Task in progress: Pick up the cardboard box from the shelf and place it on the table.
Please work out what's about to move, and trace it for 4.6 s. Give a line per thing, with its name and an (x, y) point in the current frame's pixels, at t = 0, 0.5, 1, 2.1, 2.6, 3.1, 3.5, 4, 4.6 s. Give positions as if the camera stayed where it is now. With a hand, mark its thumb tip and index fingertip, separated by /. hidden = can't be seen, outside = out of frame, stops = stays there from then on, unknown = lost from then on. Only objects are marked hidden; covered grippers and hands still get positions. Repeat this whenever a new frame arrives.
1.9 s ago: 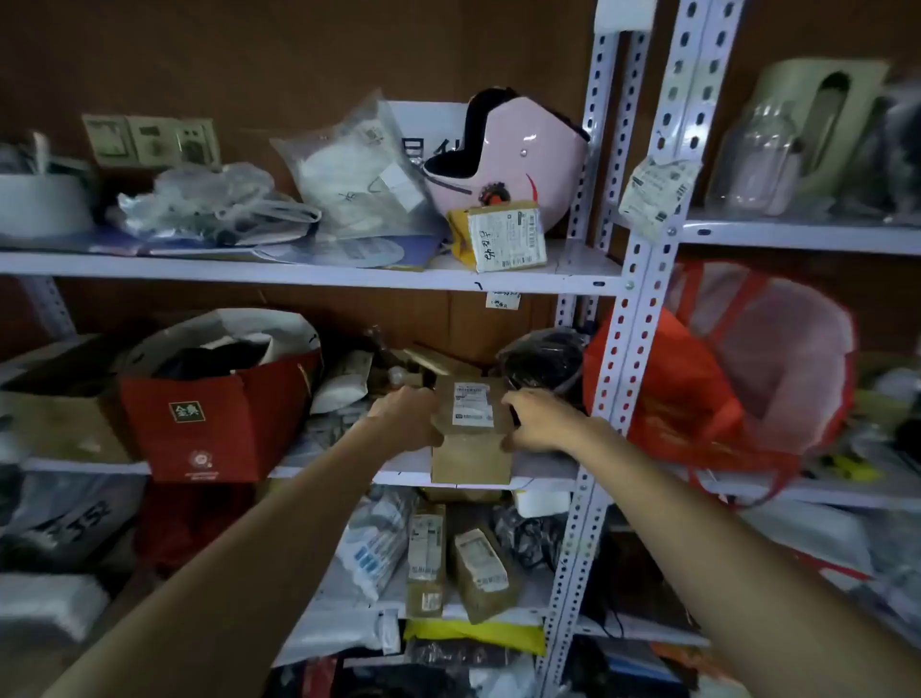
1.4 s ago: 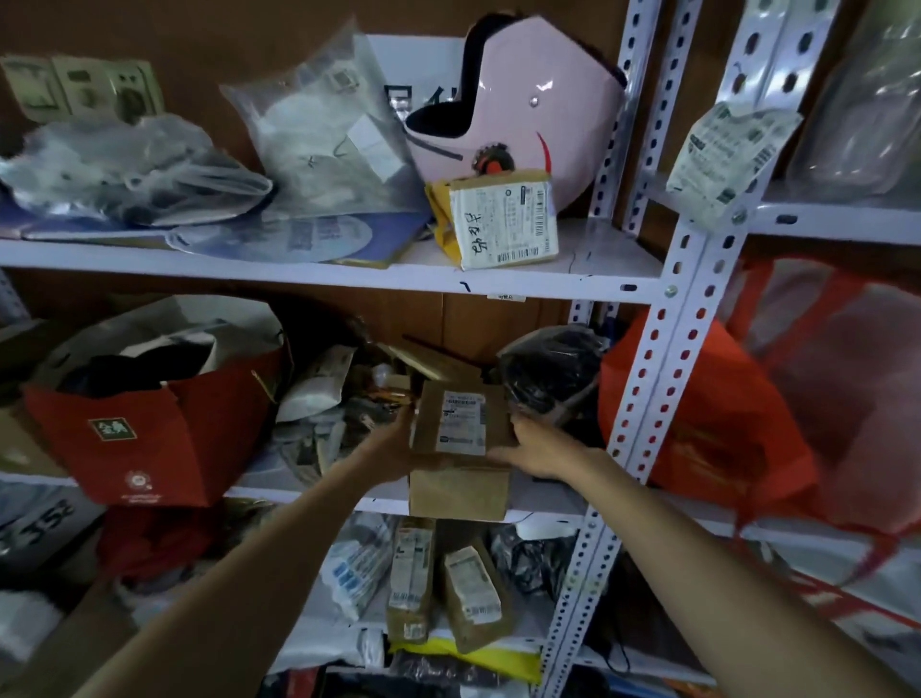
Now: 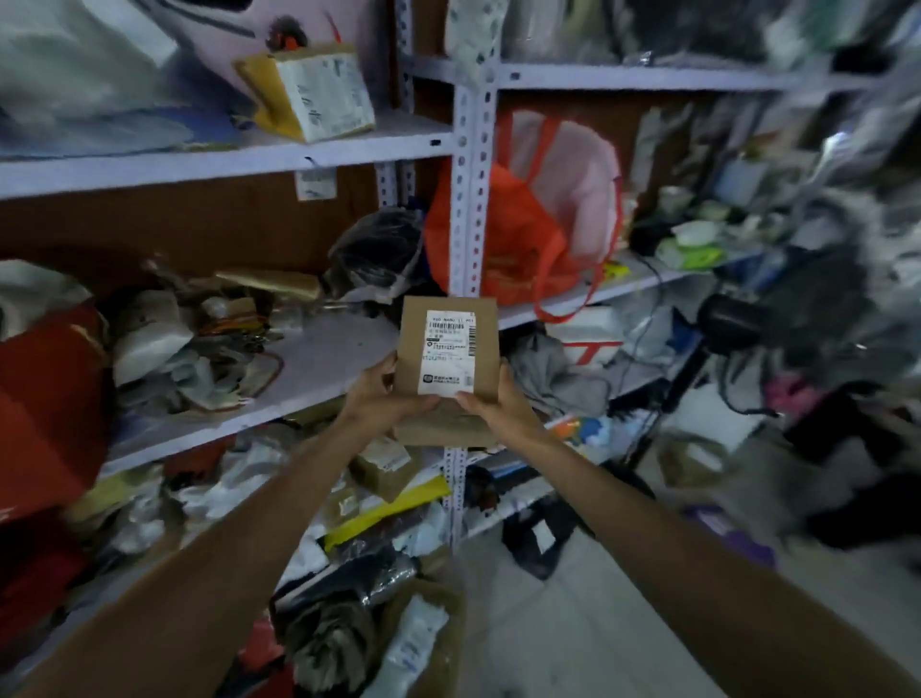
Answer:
brown cardboard box with shipping label: (448, 367) outside hidden hidden hidden hidden hidden hidden hidden
left hand: (447, 401)/(419, 353) outside outside unknown
right hand: (458, 397)/(481, 362) outside unknown

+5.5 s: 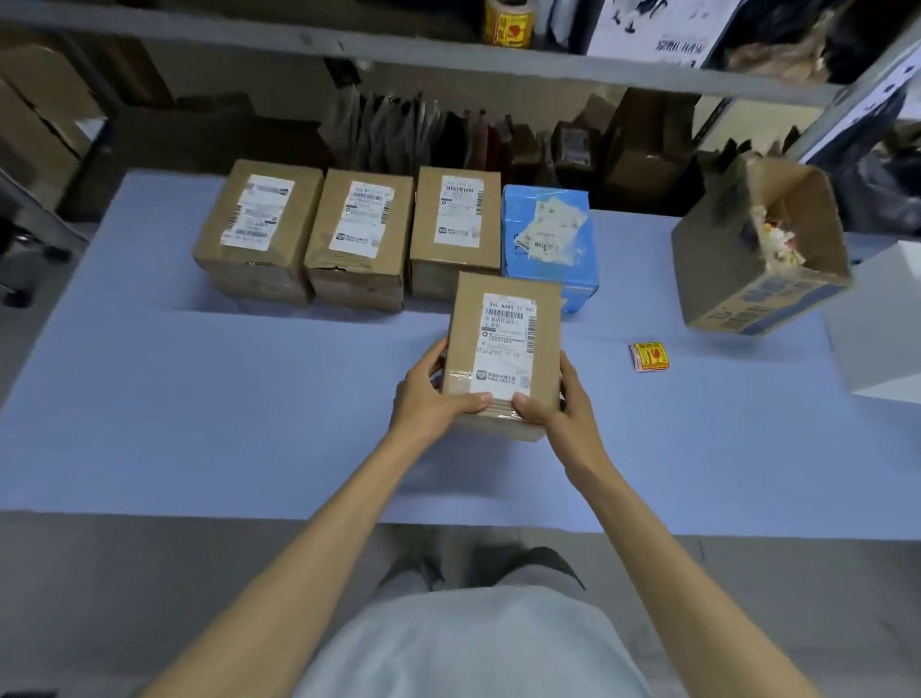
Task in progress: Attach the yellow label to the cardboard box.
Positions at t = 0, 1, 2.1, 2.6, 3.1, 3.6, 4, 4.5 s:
brown cardboard box with shipping label: (502, 354) (537, 346) (536, 349) (537, 349) (544, 346) stops
yellow fragile label: (649, 355) (649, 355) (633, 356) (631, 356) (574, 323) (562, 331) (566, 313) (562, 332)
left hand: (492, 401)/(455, 335) (527, 380)/(481, 330) (524, 378)/(480, 330) (525, 376)/(482, 328) (524, 317)/(520, 312) (542, 315)/(542, 314) (551, 326)/(542, 326) (552, 318)/(550, 315)
right hand: (512, 398)/(541, 348) (547, 396)/(564, 343) (641, 383)/(639, 383) (641, 374)/(633, 367) (588, 307)/(580, 310) (567, 327)/(577, 304) (569, 319)/(572, 313) (569, 321)/(571, 313)

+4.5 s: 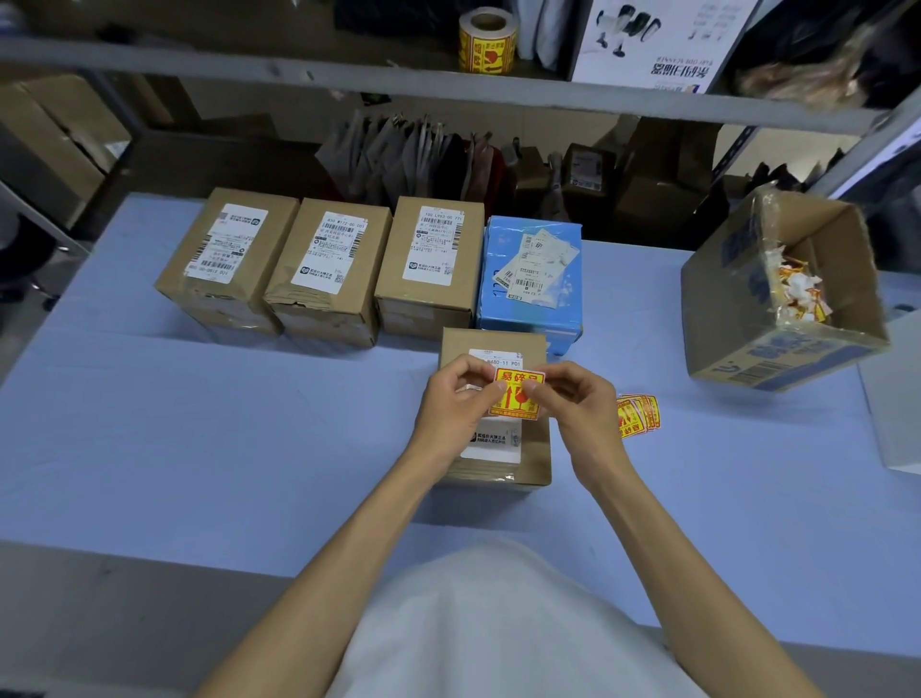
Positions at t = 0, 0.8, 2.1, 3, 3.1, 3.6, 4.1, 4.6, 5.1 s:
yellow fragile label: (518, 393) (534, 393) (504, 373) (511, 377) (512, 378) (506, 375) (503, 376) (511, 375) (517, 364)
white label backing paper: hidden hidden hidden (494, 385) (495, 373) (486, 366) (477, 367) (471, 372) hidden
left hand: (505, 378)/(500, 375) (506, 393)/(510, 396) (505, 384)/(511, 387) (499, 371)/(500, 380) (510, 370)/(507, 378) (496, 365)/(495, 373) (495, 367)/(505, 365) (452, 364)/(484, 360) (463, 362)/(481, 332)
right hand: (526, 381)/(528, 372) (540, 369)/(536, 361) (515, 383)/(512, 384) (523, 378)/(514, 385) (517, 378)/(511, 384) (523, 378)/(515, 382) (522, 379)/(514, 382) (540, 374)/(533, 374) (542, 361)/(531, 364)

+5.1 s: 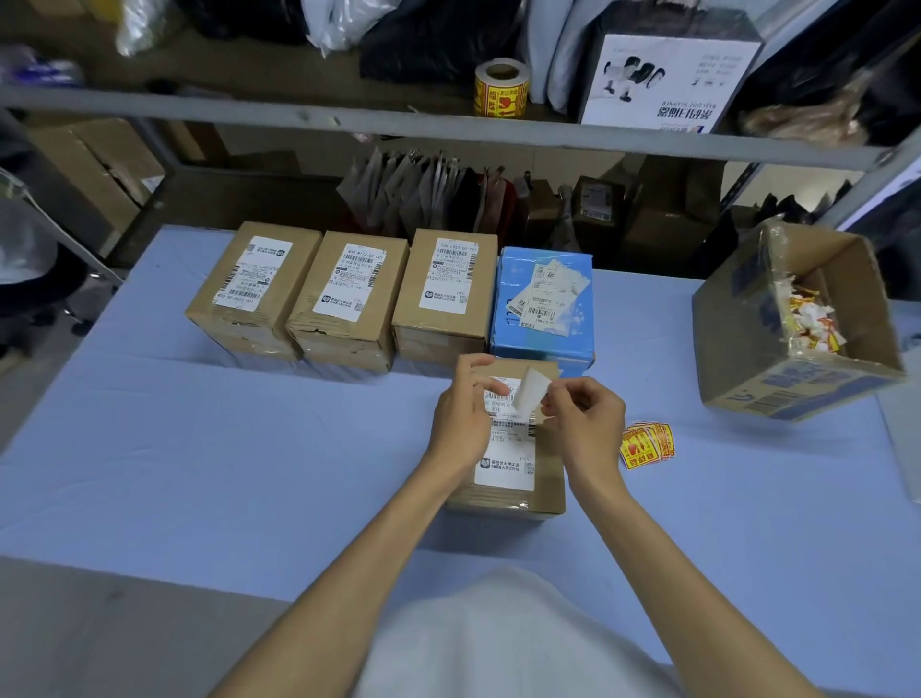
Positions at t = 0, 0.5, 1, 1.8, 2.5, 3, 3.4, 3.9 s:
yellow fragile label: (531, 393) (536, 394) (529, 380) (525, 417) (538, 449) stops
left hand: (477, 390)/(495, 361) (541, 396)/(533, 389) (518, 385)/(516, 381) (511, 413)/(501, 408) (521, 440)/(503, 436) stops
right hand: (555, 389)/(545, 392) (546, 387)/(536, 390) (552, 376)/(541, 374) (546, 414)/(545, 413) (556, 447)/(575, 430) (554, 448)/(571, 444) (555, 450)/(568, 446) (553, 448)/(563, 445)

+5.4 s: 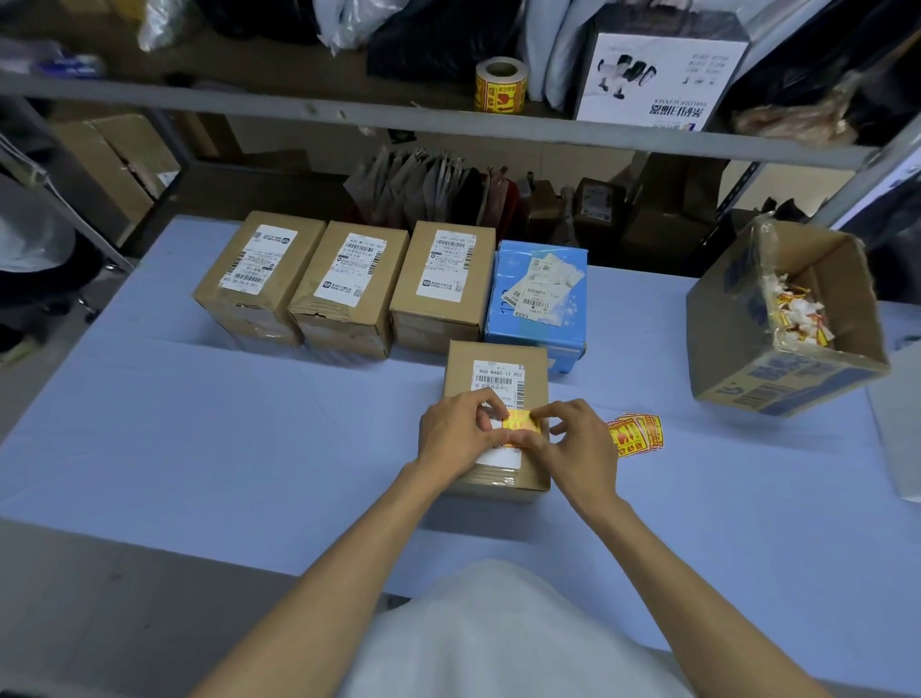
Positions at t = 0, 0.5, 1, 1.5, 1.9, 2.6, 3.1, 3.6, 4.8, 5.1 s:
white label backing paper: hidden hidden (487, 355) (539, 335) (569, 307) (584, 284) (616, 306) (748, 319) hidden hidden
left hand: (527, 428)/(504, 416) (482, 395)/(500, 402) (481, 329)/(515, 333) (543, 330)/(536, 329) (568, 308)/(566, 307) (585, 292)/(583, 289) (620, 296)/(613, 306) (748, 313)/(738, 323) (530, 365)/(523, 340) (499, 420)/(457, 389)
right hand: (516, 426)/(530, 416) (544, 415)/(545, 404) (496, 362)/(488, 352) (540, 332)/(555, 335) (576, 310)/(573, 304) (597, 276)/(588, 285) (626, 303)/(620, 289) (758, 318)/(751, 310) (577, 363)/(577, 355) (520, 414)/(535, 388)

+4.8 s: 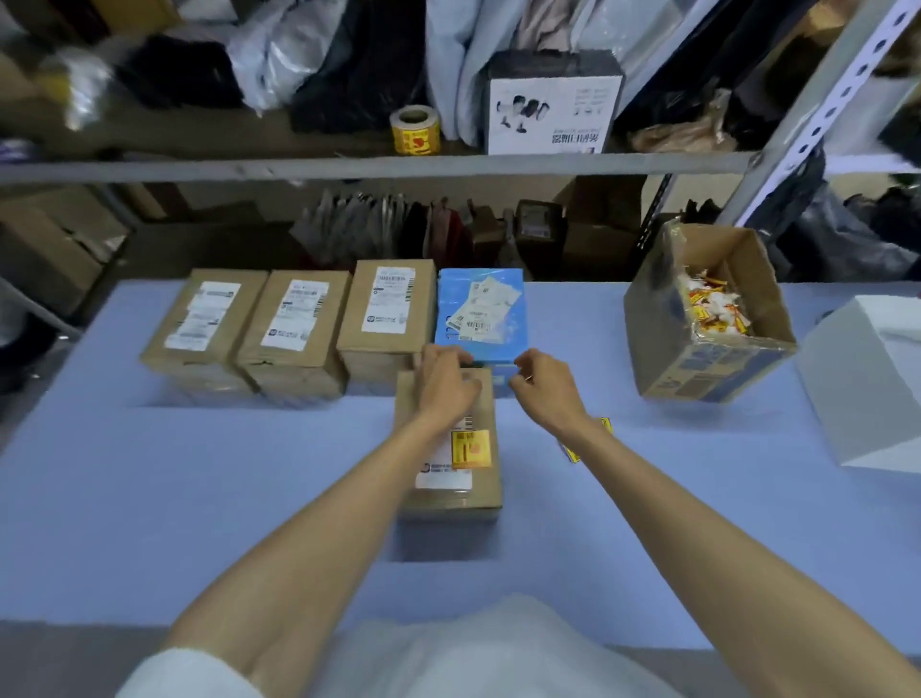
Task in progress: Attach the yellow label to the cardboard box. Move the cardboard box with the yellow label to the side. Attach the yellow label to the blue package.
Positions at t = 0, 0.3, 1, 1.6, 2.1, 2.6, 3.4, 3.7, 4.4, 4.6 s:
brown cardboard box with shipping label: (448, 445) (446, 444) (514, 348) (591, 300) (584, 315) stops
yellow fragile label: (471, 449) (472, 451) (545, 366) (619, 303) (611, 314) stops
blue package: (481, 321) (481, 321) (481, 321) (481, 321) (481, 321) (481, 318) (480, 400) (477, 429) (452, 461) (453, 463)
left hand: (473, 385)/(465, 362) (450, 442)/(411, 417) (499, 372)/(462, 313) (590, 308)/(560, 279) (577, 323)/(555, 302) (474, 318)/(455, 285) (460, 406)/(435, 382) (449, 446)/(428, 418) (426, 470)/(400, 417) (426, 470)/(397, 419)
right hand: (517, 378)/(518, 369) (469, 434)/(482, 406) (534, 370)/(556, 339) (613, 300)/(621, 283) (607, 313)/(614, 298) (503, 311)/(518, 287) (499, 408)/(523, 378) (497, 442)/(527, 399) (468, 467)/(495, 411) (472, 464)/(496, 418)

